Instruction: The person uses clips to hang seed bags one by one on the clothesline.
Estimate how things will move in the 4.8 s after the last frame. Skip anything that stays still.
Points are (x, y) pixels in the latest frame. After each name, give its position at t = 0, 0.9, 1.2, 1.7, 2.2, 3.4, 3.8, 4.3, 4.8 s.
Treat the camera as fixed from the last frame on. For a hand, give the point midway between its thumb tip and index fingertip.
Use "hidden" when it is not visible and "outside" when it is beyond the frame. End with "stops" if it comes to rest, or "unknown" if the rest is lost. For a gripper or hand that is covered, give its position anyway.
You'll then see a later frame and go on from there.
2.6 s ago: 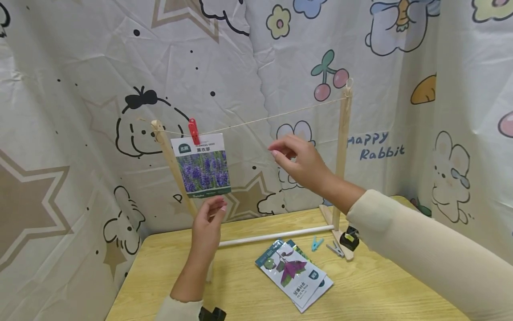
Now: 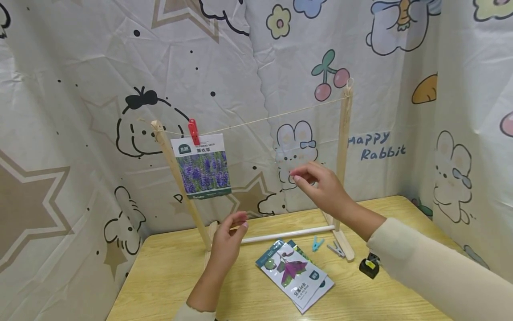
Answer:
left hand: (247, 216) (253, 219) (254, 221) (257, 224) (261, 226) (272, 235) (277, 239) (286, 248) (291, 253)
right hand: (291, 177) (295, 188) (296, 193) (297, 199) (302, 204) (309, 215) (310, 221) (315, 228) (320, 230)

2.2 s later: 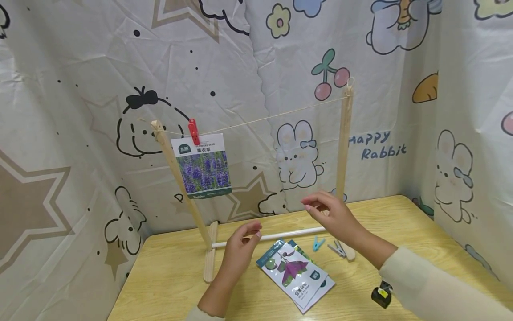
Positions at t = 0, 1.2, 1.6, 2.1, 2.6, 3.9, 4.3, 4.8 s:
left hand: (261, 226) (272, 234) (278, 239) (286, 248) (292, 253) (299, 262) stops
right hand: (302, 204) (309, 215) (311, 221) (315, 227) (320, 230) (325, 242) (329, 244) (331, 245)

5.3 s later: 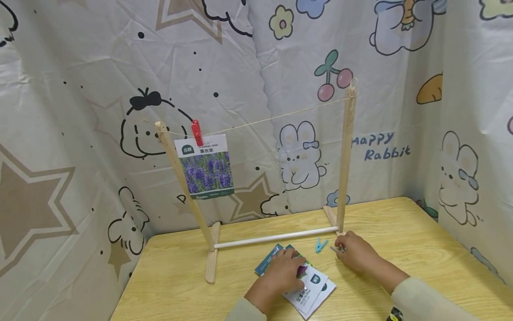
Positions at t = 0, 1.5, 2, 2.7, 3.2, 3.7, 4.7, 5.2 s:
left hand: (303, 269) (299, 268) (298, 268) (296, 267) (295, 268) (289, 262) (281, 252) (279, 248)
right hand: (333, 247) (334, 250) (332, 249) (334, 246) (334, 244) (333, 239) (335, 236) (335, 236)

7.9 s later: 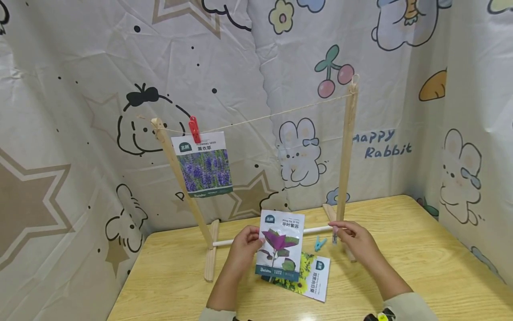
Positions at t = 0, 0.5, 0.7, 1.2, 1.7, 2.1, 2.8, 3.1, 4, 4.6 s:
purple-leaf seed packet: (280, 245) (278, 244) (278, 243) (278, 243) (278, 241) (278, 240) (277, 238) (277, 235) (275, 232) (273, 228)
gray clip: (334, 234) (334, 233) (334, 232) (333, 231) (333, 227) (332, 225) (331, 221) (330, 218) (329, 212) (328, 209)
left hand: (263, 233) (261, 232) (261, 232) (261, 230) (261, 229) (260, 229) (259, 227) (259, 225) (255, 222) (252, 220)
right hand: (330, 223) (330, 222) (330, 222) (329, 220) (329, 217) (328, 216) (326, 211) (325, 208) (323, 204) (322, 201)

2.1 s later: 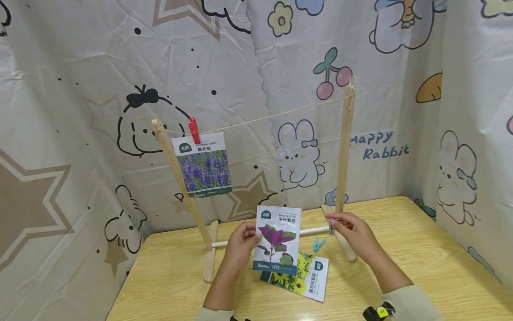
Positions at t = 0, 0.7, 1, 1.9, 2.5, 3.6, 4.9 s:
purple-leaf seed packet: (277, 240) (276, 238) (276, 236) (274, 232) (272, 229) (270, 225) (267, 220)
gray clip: (331, 226) (330, 221) (329, 219) (328, 213) (326, 209) (323, 196) (319, 186)
left hand: (259, 229) (258, 227) (258, 225) (254, 222) (251, 220) (250, 217) (246, 214)
right hand: (326, 216) (325, 211) (324, 209) (321, 204) (320, 201) (316, 190) (313, 180)

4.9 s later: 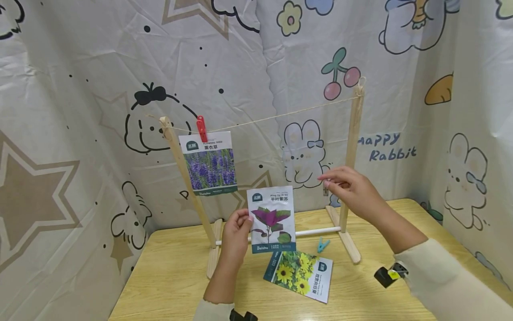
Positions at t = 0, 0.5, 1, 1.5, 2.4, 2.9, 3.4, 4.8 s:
purple-leaf seed packet: (272, 219) (270, 218) (269, 216) (268, 215) (267, 213) (266, 211) (266, 211) (265, 205)
gray clip: (325, 187) (325, 184) (322, 179) (320, 175) (317, 166) (315, 162) (311, 156) (306, 135)
left hand: (251, 213) (249, 211) (248, 209) (246, 209) (245, 207) (245, 206) stops
right hand: (319, 181) (319, 178) (317, 174) (315, 169) (313, 162) (310, 157) (307, 152) (303, 131)

